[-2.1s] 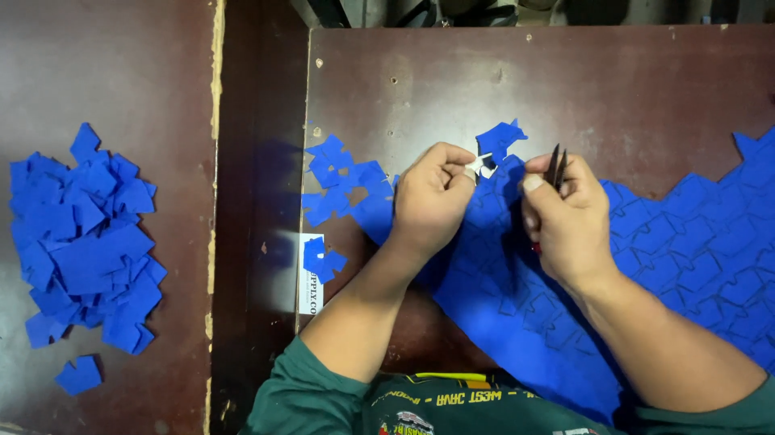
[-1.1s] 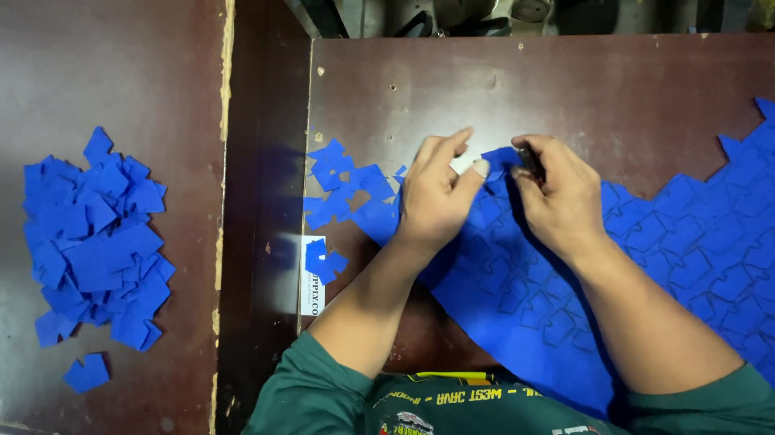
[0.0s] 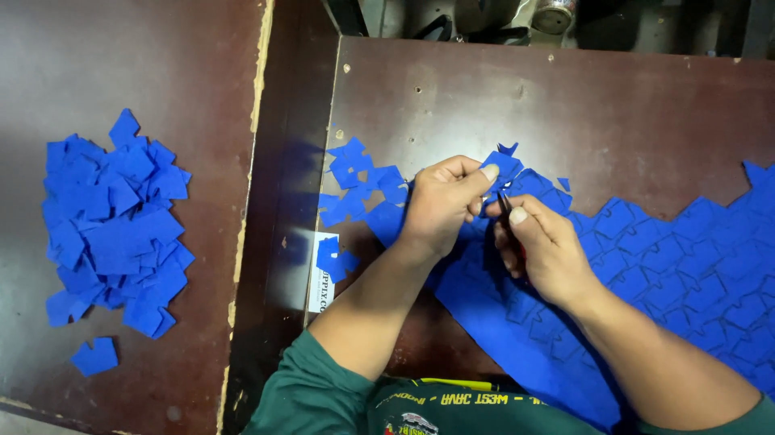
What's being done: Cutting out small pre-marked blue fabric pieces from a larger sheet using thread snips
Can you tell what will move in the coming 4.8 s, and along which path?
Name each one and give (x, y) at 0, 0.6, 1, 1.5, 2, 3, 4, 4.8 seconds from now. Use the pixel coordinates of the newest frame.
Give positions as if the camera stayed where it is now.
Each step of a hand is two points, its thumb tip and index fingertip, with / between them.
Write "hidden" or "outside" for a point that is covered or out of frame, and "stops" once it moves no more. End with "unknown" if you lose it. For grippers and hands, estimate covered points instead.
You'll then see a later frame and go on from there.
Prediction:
left hand: (492, 169)/(494, 179) (498, 180)/(500, 191) (500, 182)/(500, 193) (491, 178)/(499, 184) (497, 177)/(504, 184) (498, 178)/(497, 179) (505, 182)/(502, 186) (505, 181)/(503, 187)
right hand: (511, 211)/(488, 213) (514, 205)/(493, 211) (513, 204)/(494, 213) (517, 205)/(496, 213) stops

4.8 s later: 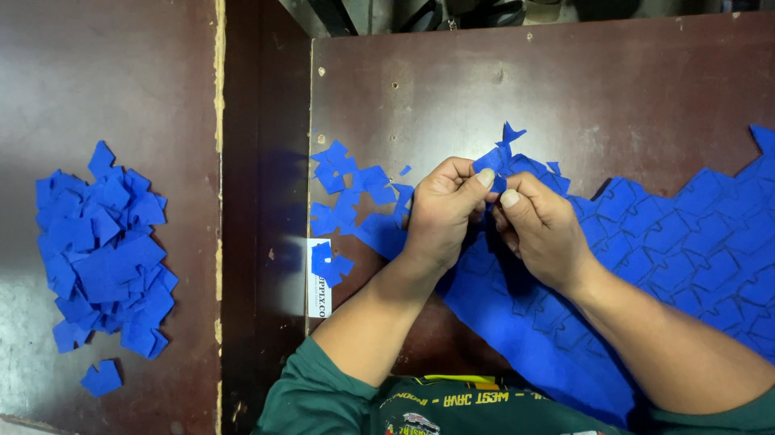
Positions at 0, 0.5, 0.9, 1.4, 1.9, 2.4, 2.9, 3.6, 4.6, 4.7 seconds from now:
red-handled thread snips: (503, 208) (524, 191) (523, 192) (504, 197) (509, 193) stops
small blue fabric piece: (493, 168) (497, 185) (490, 174) (482, 163) (488, 167) (487, 168) (486, 168) (492, 171) stops
right hand: (507, 191)/(489, 201) (505, 200)/(509, 184) (517, 183)/(510, 169) (512, 192)/(488, 196) (518, 188)/(497, 193) (513, 190)/(501, 191) (514, 189)/(495, 196) (510, 186)/(498, 193) stops

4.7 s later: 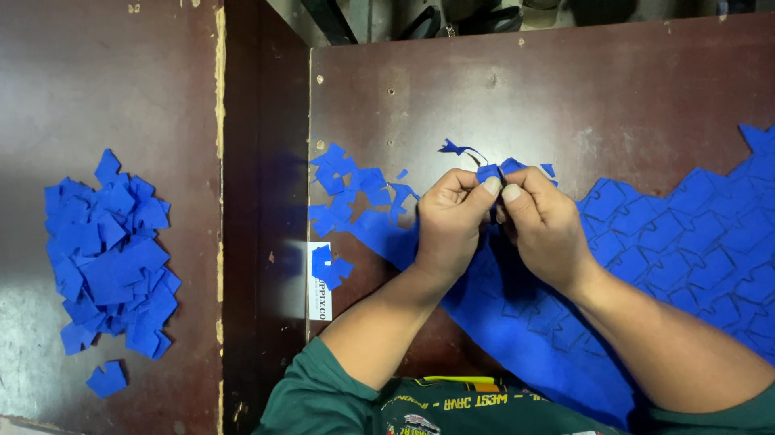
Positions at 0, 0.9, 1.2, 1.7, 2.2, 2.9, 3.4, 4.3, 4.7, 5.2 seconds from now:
red-handled thread snips: (504, 193) (500, 195) (498, 198) (498, 203) (501, 194) (502, 192) (502, 193) (530, 201) (514, 197) (499, 196)
small blue fabric piece: (488, 174) (482, 177) (481, 176) (479, 186) (485, 188) (487, 190) (489, 192) (467, 164) (469, 171) (484, 193)
left hand: (494, 180)/(491, 189) (467, 170)/(473, 164) (472, 172)/(480, 168) (472, 174)/(475, 163) (482, 178)/(484, 168) (482, 179)/(481, 171) (487, 182)/(485, 174) (470, 174)/(468, 147) (464, 167)/(464, 156) (484, 179)/(483, 176)
right hand: (509, 184)/(497, 198) (509, 195)/(487, 195) (505, 192)/(484, 198) (501, 191)/(482, 203) (506, 188)/(490, 202) (505, 187)/(492, 200) (506, 186)/(492, 198) (534, 168)/(508, 165) (517, 187)/(495, 177) (504, 190)/(484, 198)

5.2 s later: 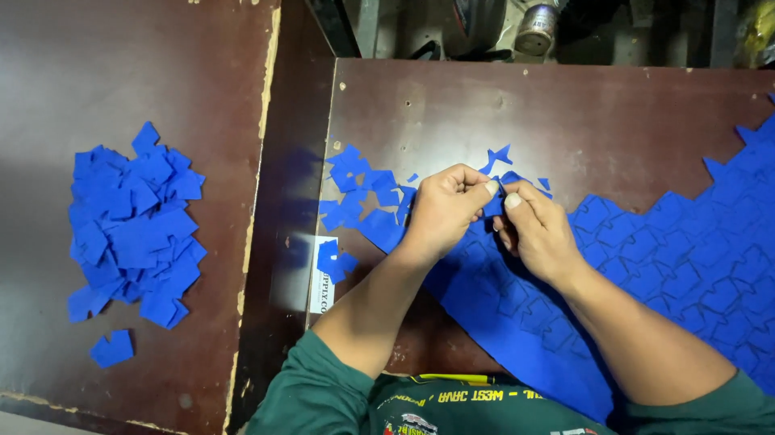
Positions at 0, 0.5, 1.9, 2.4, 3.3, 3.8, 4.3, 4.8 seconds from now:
red-handled thread snips: (505, 203) (508, 205) (517, 199) (505, 195) (523, 196) (525, 213) (529, 207) hidden
large pre-marked blue fabric sheet: (605, 275) (603, 277) (608, 276) (605, 275) (604, 275) (609, 282) (609, 282) (641, 294)
small blue fabric piece: (492, 199) (494, 199) (486, 196) (491, 201) (495, 205) (442, 177) hidden hidden
left hand: (493, 186)/(491, 184) (489, 184)/(492, 181) (484, 182)/(489, 172) (491, 185)/(492, 182) (493, 190)/(496, 187) (435, 182)/(443, 164) (459, 285)/(445, 260) (475, 282)/(465, 269)
right hand: (510, 197)/(491, 205) (514, 194)/(494, 203) (521, 194)/(497, 188) (507, 193)/(494, 209) (528, 183)/(508, 193) (530, 187)/(506, 191) (519, 198)/(511, 192) (631, 224)/(631, 209)

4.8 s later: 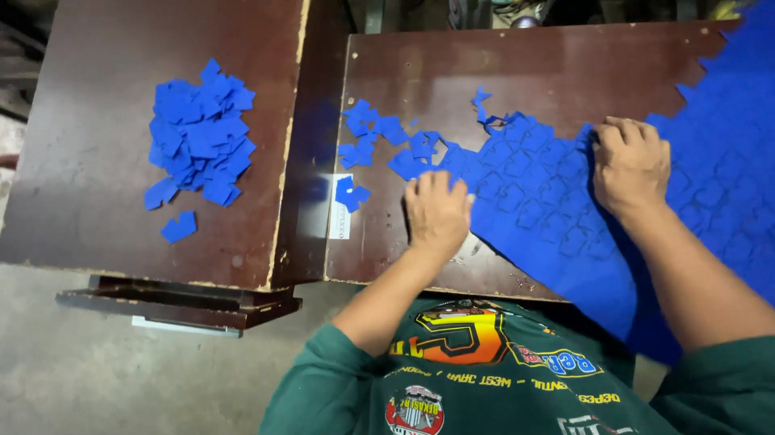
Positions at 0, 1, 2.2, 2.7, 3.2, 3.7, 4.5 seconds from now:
large pre-marked blue fabric sheet: (612, 203) (621, 187) (619, 189) (617, 194) (596, 165) (580, 152) (588, 140)
left hand: (470, 201)/(460, 188) (413, 187)/(409, 160) (473, 204)/(461, 166) (475, 207)/(471, 174) (495, 205)/(490, 182) (474, 167)/(485, 161) (487, 190)/(482, 189)
right hand: (597, 144)/(595, 132) (626, 138)/(624, 113) (619, 123)/(616, 106) (613, 141)/(617, 114) (593, 111)/(591, 86) (586, 129)/(589, 104) (662, 88)/(670, 76)

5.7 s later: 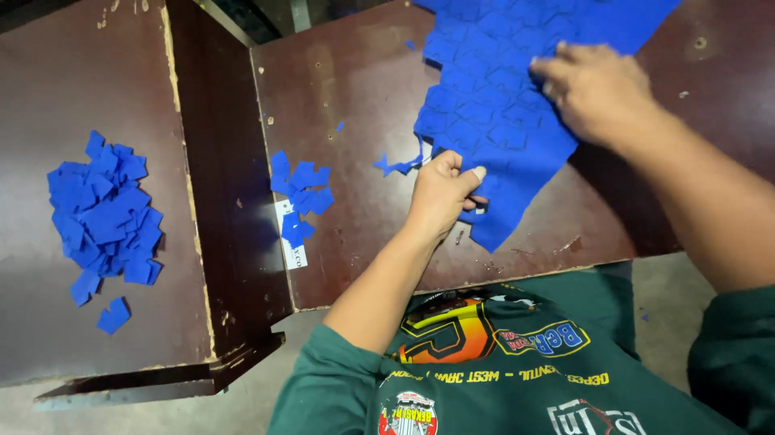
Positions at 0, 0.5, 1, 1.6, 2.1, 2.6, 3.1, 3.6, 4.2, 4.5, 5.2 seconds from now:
red-handled thread snips: hidden hidden hidden (553, 185) (526, 176) (522, 165) (515, 165) (512, 159) (519, 152) stops
large pre-marked blue fabric sheet: (509, 60) (485, 76) (477, 63) (471, 49) (474, 35) (482, 29) (488, 10) (489, 9) (490, 12) (492, 15) (493, 17)
left hand: (484, 170)/(466, 176) (507, 168)/(504, 185) (516, 175)/(481, 207) (491, 132)/(481, 179) (496, 93)/(492, 136) (504, 99)/(493, 145) (512, 84)/(512, 145) (508, 81)/(506, 135) (509, 87)/(512, 138) (510, 87)/(516, 138) (510, 93)/(519, 144)
right hand: (546, 86)/(534, 65) (525, 103)/(507, 85) (519, 103)/(495, 91) (550, 156)/(518, 160) (523, 147)/(501, 146) (528, 134)/(508, 133) (524, 135)/(501, 138) (523, 129)/(503, 129) (530, 120)/(510, 120) (529, 122)/(506, 126) (531, 121)/(508, 138)

